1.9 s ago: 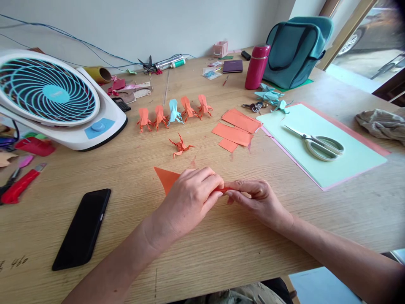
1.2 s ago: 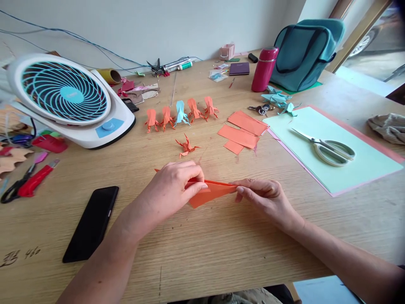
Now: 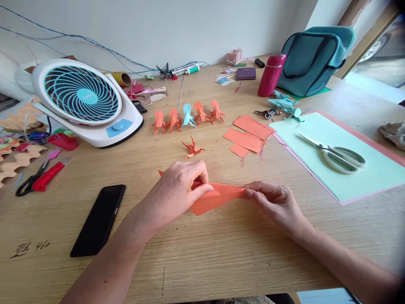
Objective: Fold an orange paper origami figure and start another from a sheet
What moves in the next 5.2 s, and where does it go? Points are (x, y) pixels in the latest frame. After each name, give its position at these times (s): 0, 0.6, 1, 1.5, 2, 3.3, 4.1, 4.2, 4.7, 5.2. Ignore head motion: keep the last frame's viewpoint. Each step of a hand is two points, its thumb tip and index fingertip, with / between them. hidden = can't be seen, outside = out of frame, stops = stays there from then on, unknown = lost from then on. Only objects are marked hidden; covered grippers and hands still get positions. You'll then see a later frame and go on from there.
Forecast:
left hand: (207, 184)/(201, 187) (211, 188)/(212, 193) (213, 187)/(213, 193) (214, 189)/(221, 194) (219, 210)/(234, 196) (219, 218)/(228, 201) (220, 220)/(228, 200) (220, 222)/(227, 200) (219, 237)/(227, 201) (219, 252)/(223, 203)
right hand: (246, 192)/(243, 199) (254, 200)/(246, 199) (261, 211)/(241, 201) (260, 214)/(241, 200) (257, 210)/(240, 202) (257, 209)/(240, 200) (249, 212)/(234, 203) (248, 213)/(235, 203) (248, 212)/(233, 203) (245, 216)/(230, 203)

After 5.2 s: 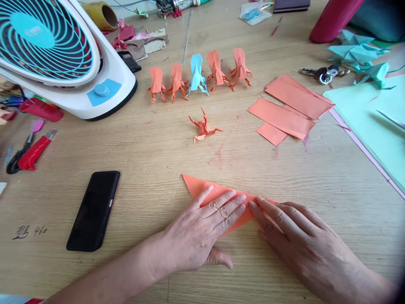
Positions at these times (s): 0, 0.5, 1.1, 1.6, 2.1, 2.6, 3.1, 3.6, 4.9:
folded orange paper sheet: (219, 193) (218, 193) (219, 191) (218, 192) (225, 196) (226, 193) (226, 192) (216, 192) (224, 205)
left hand: (236, 268)/(242, 208) (234, 280)/(237, 210) (234, 276)/(236, 207) (248, 267)/(241, 204) (244, 261)/(240, 205) (240, 253)/(241, 205) (239, 251)/(241, 205) (238, 257)/(237, 205) (210, 231)/(221, 206)
right hand: (275, 232)/(254, 210) (280, 237)/(252, 211) (267, 227)/(248, 207) (266, 227)/(254, 207) (297, 216)/(280, 203) (301, 221)/(272, 209) (301, 225)/(277, 214) (256, 236)/(236, 208) (256, 240)/(237, 207)

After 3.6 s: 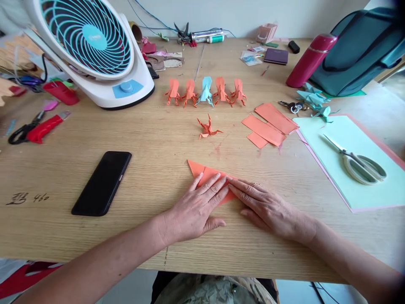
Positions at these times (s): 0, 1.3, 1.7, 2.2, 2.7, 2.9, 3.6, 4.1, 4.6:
folded orange paper sheet: (214, 175) (219, 185) (217, 186) (217, 187) (222, 186) (220, 186) (228, 196) (229, 196) (235, 183)
left hand: (227, 225)/(228, 187) (205, 206)/(217, 186) (190, 204)/(205, 186) (185, 200)/(195, 185) (208, 200)/(217, 189) (200, 194)/(206, 189) (217, 191)/(212, 188) (219, 189)/(210, 194) (229, 158)/(220, 149)
right hand: (241, 209)/(229, 184) (241, 212)/(229, 185) (241, 212)/(229, 185) (240, 212)/(229, 185) (241, 214)/(229, 187) (241, 213)/(228, 186) (250, 190)/(244, 181) (257, 194)/(255, 201) (267, 187)/(264, 196)

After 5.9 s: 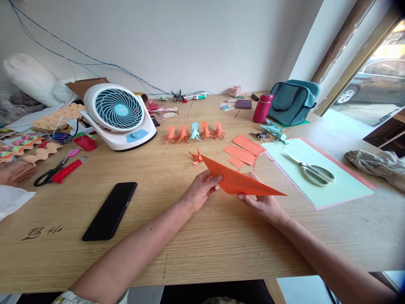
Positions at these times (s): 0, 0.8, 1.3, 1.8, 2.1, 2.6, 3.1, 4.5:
folded orange paper sheet: (239, 182) (239, 194) (240, 198) (223, 210) (229, 207) (238, 208) (232, 200) (223, 189)
left hand: (224, 177)/(223, 174) (229, 185)/(228, 173) (227, 180)/(226, 178) (238, 195)/(241, 194) (231, 183)/(233, 190) (235, 197)/(232, 184) (229, 190)/(222, 186) (218, 183)/(215, 184)
right hand: (237, 194)/(237, 182) (241, 198)/(239, 195) (235, 209)/(233, 196) (238, 193)/(233, 183) (246, 185)/(247, 188) (244, 185)/(244, 183) (236, 192)/(236, 197) (226, 183)/(223, 182)

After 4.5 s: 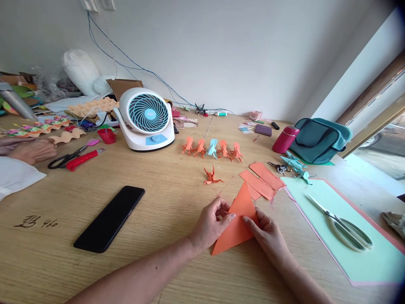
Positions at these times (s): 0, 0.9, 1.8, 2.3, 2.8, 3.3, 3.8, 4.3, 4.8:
folded orange paper sheet: (239, 223) (238, 222) (238, 221) (239, 218) (238, 223) (238, 223) (241, 229) (237, 213) (238, 212)
left hand: (235, 215)/(230, 214) (234, 212)/(230, 206) (238, 215)/(230, 221) (235, 213)/(233, 212) (236, 215)/(235, 210) (236, 214)/(235, 210) (235, 214)/(238, 218) (234, 206)/(228, 196) (235, 207)/(228, 195)
right hand: (244, 217)/(238, 213) (246, 216)/(243, 212) (247, 216)/(245, 209) (249, 216)/(249, 215) (247, 218)/(248, 219) (249, 218)/(248, 215) (252, 217)/(249, 215) (253, 215)/(243, 220) (237, 230)/(242, 247)

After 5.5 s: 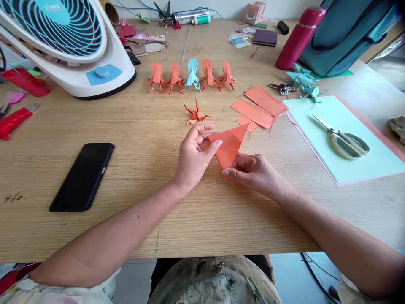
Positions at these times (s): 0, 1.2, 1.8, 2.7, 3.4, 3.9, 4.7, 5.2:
folded orange paper sheet: (228, 146) (234, 140) (230, 137) (230, 137) (227, 139) (234, 145) (243, 149) (243, 150)
left hand: (225, 141)/(214, 129) (240, 156)/(223, 164) (235, 153)/(220, 160) (238, 156)/(223, 163) (222, 140)/(211, 147) (230, 145)/(222, 154) (223, 147)/(227, 153) (224, 144)/(225, 153)
right hand: (220, 172)/(232, 179) (225, 163)/(235, 171) (230, 157)/(234, 173) (224, 164)/(234, 172) (224, 167)/(238, 175) (226, 165)/(229, 171) (228, 167)/(231, 172) (227, 169)/(231, 172)

